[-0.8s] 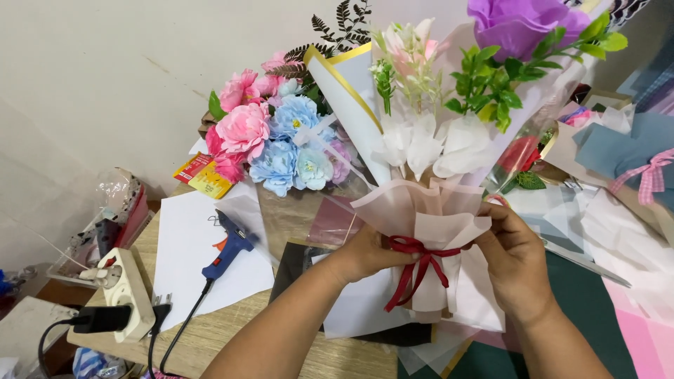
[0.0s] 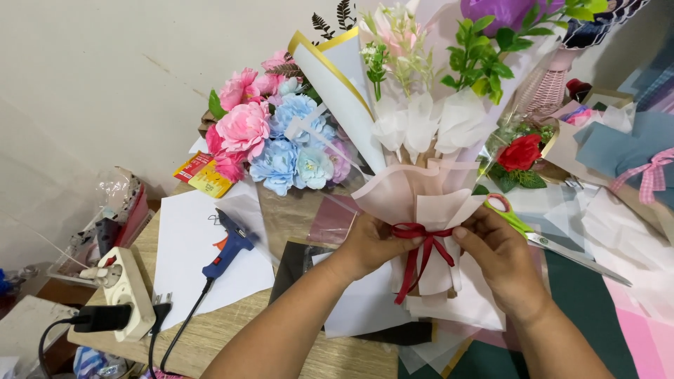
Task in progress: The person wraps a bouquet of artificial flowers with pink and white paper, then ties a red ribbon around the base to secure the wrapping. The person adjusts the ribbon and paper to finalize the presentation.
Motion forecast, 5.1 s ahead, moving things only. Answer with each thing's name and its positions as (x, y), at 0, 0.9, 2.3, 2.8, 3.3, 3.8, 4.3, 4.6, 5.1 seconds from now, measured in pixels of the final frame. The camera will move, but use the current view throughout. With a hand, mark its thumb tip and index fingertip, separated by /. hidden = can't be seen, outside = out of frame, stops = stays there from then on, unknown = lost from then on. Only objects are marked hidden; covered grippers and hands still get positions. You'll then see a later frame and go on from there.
bouquet wrapped in pink and white paper with red ribbon: (434, 135) (454, 133) (482, 114) (464, 100) (477, 109) (481, 109) (486, 112) (489, 113) (493, 116)
left hand: (420, 239)/(423, 218) (426, 240)/(422, 198) (433, 242)/(441, 209) (423, 230)/(424, 208) (428, 236)/(432, 211) (428, 238)/(433, 211) (431, 242)/(435, 210) stops
right hand: (460, 230)/(455, 209) (454, 236)/(458, 217) (476, 225)/(501, 195) (447, 241)/(461, 224) (469, 232)/(478, 223) (496, 222)/(498, 205) (482, 223)/(491, 212) (480, 224)/(489, 215) (481, 223)/(486, 216)

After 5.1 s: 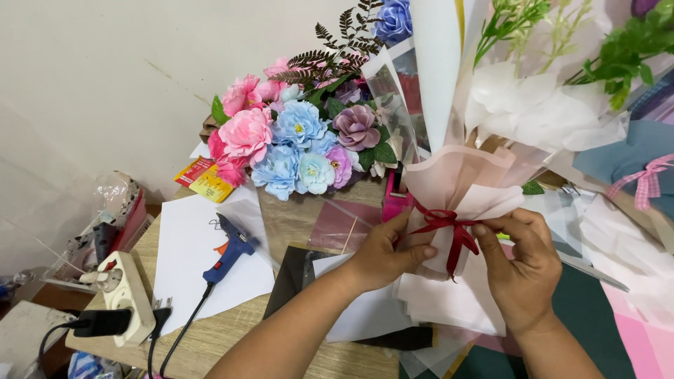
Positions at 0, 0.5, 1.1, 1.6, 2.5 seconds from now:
left hand: (433, 251)/(439, 213) (433, 252)/(436, 209) (438, 255)/(436, 229) stops

